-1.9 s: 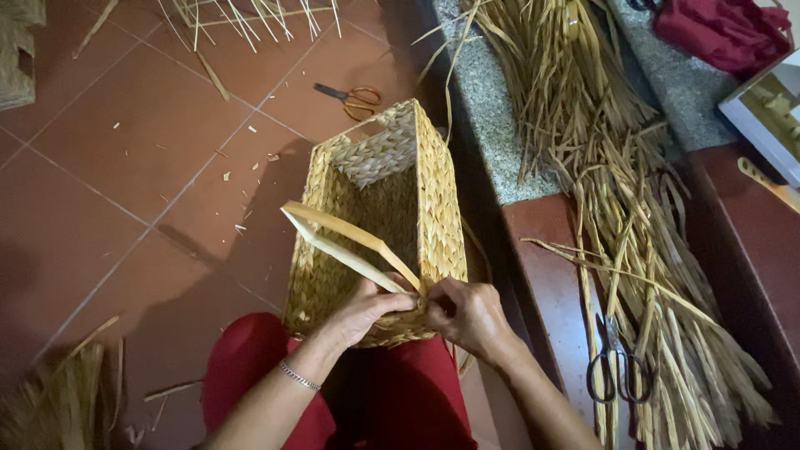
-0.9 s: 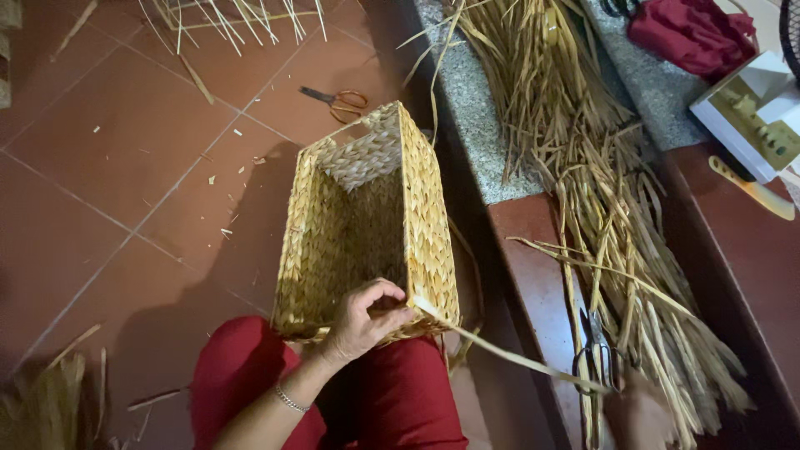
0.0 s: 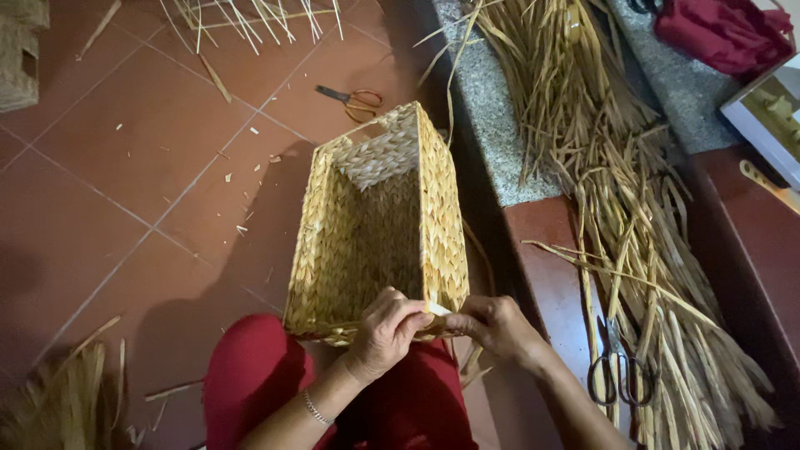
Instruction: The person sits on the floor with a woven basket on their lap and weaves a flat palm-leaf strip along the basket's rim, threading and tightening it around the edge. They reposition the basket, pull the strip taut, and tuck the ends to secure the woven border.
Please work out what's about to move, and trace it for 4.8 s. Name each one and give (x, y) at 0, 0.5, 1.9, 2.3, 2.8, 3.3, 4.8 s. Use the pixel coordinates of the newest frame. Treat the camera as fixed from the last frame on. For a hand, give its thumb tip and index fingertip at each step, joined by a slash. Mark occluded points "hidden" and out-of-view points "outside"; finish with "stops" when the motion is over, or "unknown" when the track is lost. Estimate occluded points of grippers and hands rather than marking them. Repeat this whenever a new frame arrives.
woven rectangular basket: (378, 229) (380, 233) (344, 307) stops
flat palm-leaf strip: (448, 315) (442, 338) (311, 289) (345, 273) (368, 274) (402, 267) (347, 176)
left hand: (429, 316)/(422, 306) (433, 325)/(426, 303) (336, 271)/(353, 264) (285, 263)/(302, 252) (417, 302)/(424, 294) (382, 270)/(378, 256) (424, 280)/(425, 276)
right hand: (449, 325)/(459, 329) (430, 363)/(436, 360) (461, 307)/(464, 271) (441, 298)/(448, 277) (438, 303)/(454, 275) (445, 306)/(450, 279) (441, 298)/(457, 295)

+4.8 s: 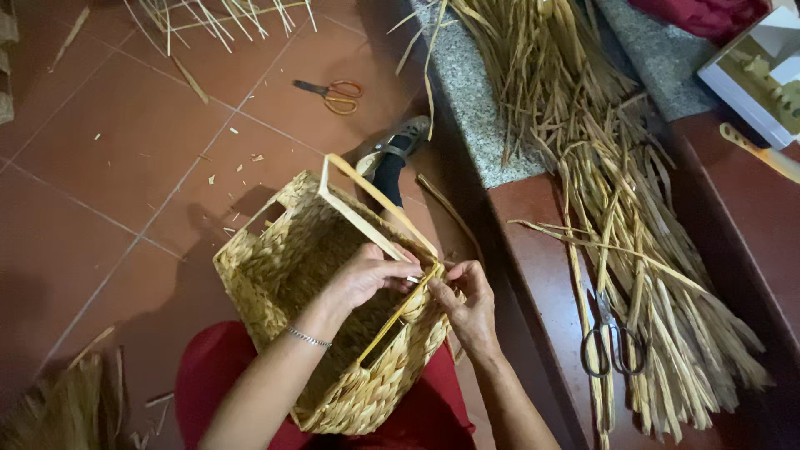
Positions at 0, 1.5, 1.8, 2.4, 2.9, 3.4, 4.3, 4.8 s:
flat palm-leaf strip: (330, 169) (462, 271) (468, 348) (431, 292) (444, 313) (459, 340) (324, 205) (288, 187)
left hand: (415, 267)/(415, 263) (427, 281)/(430, 263) (424, 280)/(427, 271) (423, 283)/(421, 277) (418, 291)/(416, 290) (430, 276)/(437, 263) (257, 156)/(268, 155) (241, 178)/(209, 132)
right hand: (432, 283)/(448, 279) (517, 386)/(516, 383) (515, 438)/(517, 433) (435, 303)/(438, 295) (448, 325)/(453, 339) (473, 310)/(457, 314) (426, 288)/(435, 275) (428, 287)/(437, 275)

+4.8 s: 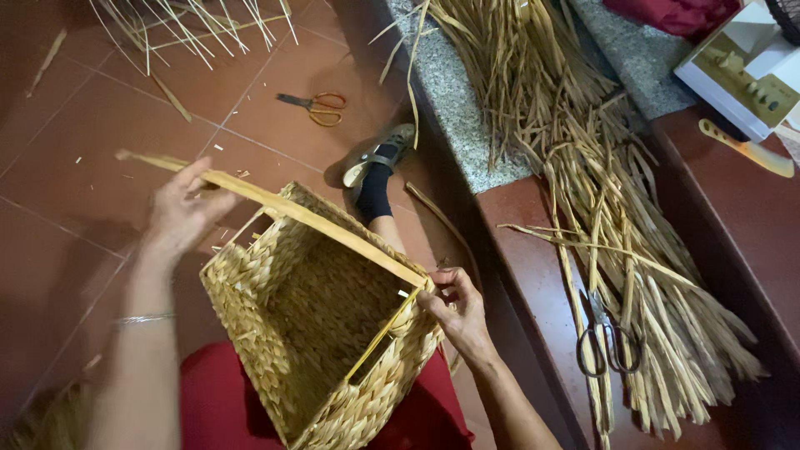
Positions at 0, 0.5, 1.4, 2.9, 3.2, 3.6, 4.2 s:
flat palm-leaf strip: (275, 202) (270, 199) (350, 178) (447, 334) (433, 304) (439, 318) (398, 333)
left hand: (227, 196)/(193, 151) (286, 224)/(299, 228) (417, 285)/(415, 272) (420, 295)/(418, 291) (417, 298)/(411, 292) (420, 300)/(409, 304) (405, 292)/(408, 279)
right hand: (422, 296)/(430, 283) (425, 295)/(433, 282) (423, 297)/(431, 290) (488, 384)/(494, 367) (435, 317)/(442, 319) (440, 330)/(450, 346) (421, 344)/(427, 346)

